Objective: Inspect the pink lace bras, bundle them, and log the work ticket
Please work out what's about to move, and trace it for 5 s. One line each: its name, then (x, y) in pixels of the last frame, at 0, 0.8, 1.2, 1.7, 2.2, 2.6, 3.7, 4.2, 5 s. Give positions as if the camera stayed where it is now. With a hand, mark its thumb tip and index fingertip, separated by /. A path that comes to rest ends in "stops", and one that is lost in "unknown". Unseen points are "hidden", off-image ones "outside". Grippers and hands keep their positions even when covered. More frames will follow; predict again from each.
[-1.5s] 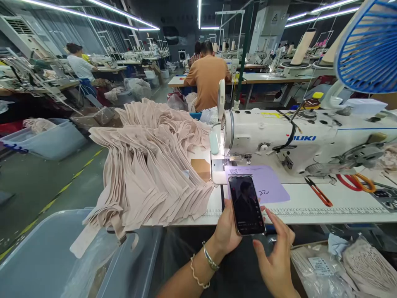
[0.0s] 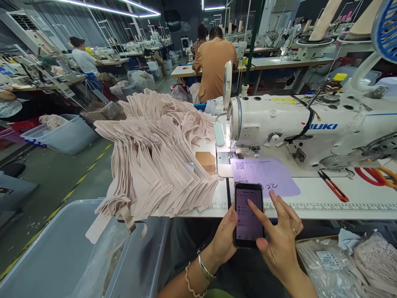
black smartphone: (249, 215) (255, 206) (256, 206) (255, 209) (252, 209) (256, 212) (313, 221) (266, 228) (256, 230)
purple paper work ticket: (265, 177) (265, 177) (265, 177) (265, 177) (265, 177) (265, 177) (311, 189) (295, 188) (295, 188)
left hand: (235, 208)/(248, 199) (232, 193)/(262, 190) (232, 192)/(263, 191) (227, 196)/(274, 199) (231, 195)/(265, 197) (235, 198)/(265, 200) (288, 197)/(331, 211) (247, 209)/(274, 214) (239, 214)/(259, 211)
right hand: (258, 247)/(251, 202) (294, 243)/(285, 215) (292, 243)/(284, 216) unknown

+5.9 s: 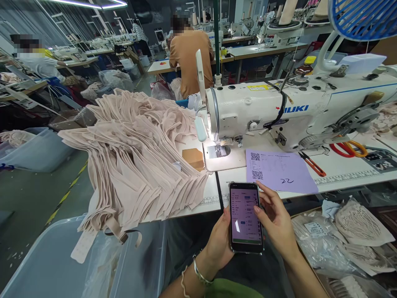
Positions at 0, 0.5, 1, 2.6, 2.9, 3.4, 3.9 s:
black smartphone: (246, 218) (246, 218) (247, 218) hidden (225, 232) (230, 229) (231, 227)
right hand: (256, 203)/(257, 182) (262, 202)/(258, 183) (263, 203)/(260, 182) (244, 220)/(238, 216) (253, 224)/(247, 207) (243, 225)/(238, 214) (242, 221)/(238, 212)

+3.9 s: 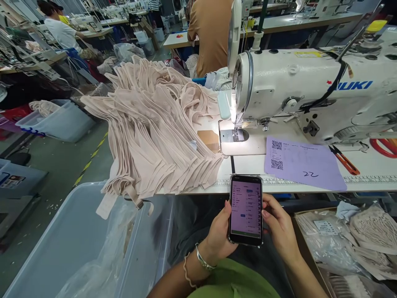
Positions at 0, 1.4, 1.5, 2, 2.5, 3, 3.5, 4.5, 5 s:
right hand: (259, 207)/(253, 198) (246, 223)/(252, 196) (246, 224)/(252, 196) (255, 206)/(256, 187) (262, 207)/(263, 185) (258, 245)/(246, 203) (265, 229)/(260, 192) (272, 227)/(266, 189) (266, 228)/(266, 192)

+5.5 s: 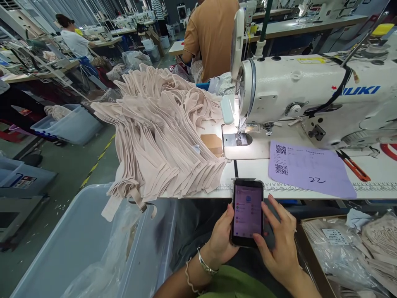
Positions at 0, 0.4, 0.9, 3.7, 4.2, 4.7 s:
black smartphone: (248, 213) (249, 212) (264, 199) hidden (296, 151) (296, 151)
purple paper work ticket: (308, 169) (308, 169) (308, 169) (11, 254) outside outside
left hand: (232, 202)/(252, 201) (233, 202)/(253, 201) (257, 198)/(263, 186) (27, 262)/(28, 259) (175, 171)/(178, 160) (209, 231)/(211, 230)
right hand: (257, 228)/(264, 205) (261, 247)/(250, 216) (255, 218)/(290, 194) unknown

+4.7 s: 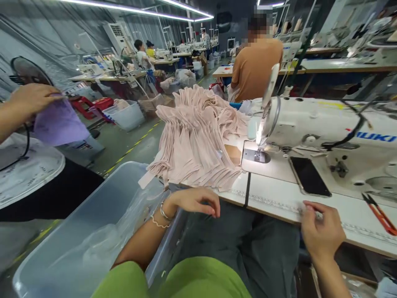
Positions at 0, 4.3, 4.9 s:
left hand: (218, 213)/(218, 217) (258, 260)/(271, 267) (257, 261)/(270, 265)

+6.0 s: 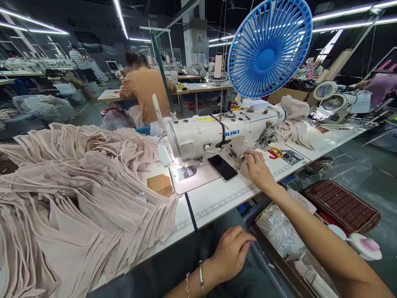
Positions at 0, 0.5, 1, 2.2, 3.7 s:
stack of pink bra pieces: (78, 217) (78, 217) (78, 217) (78, 217) (68, 228)
left hand: (246, 243)/(254, 241) (265, 188)/(248, 173) (266, 214)/(267, 201) outside outside
right hand: (249, 162)/(242, 156) (264, 150)/(260, 151) (276, 152)/(274, 150) (217, 218)/(214, 213) (176, 195)/(185, 193)

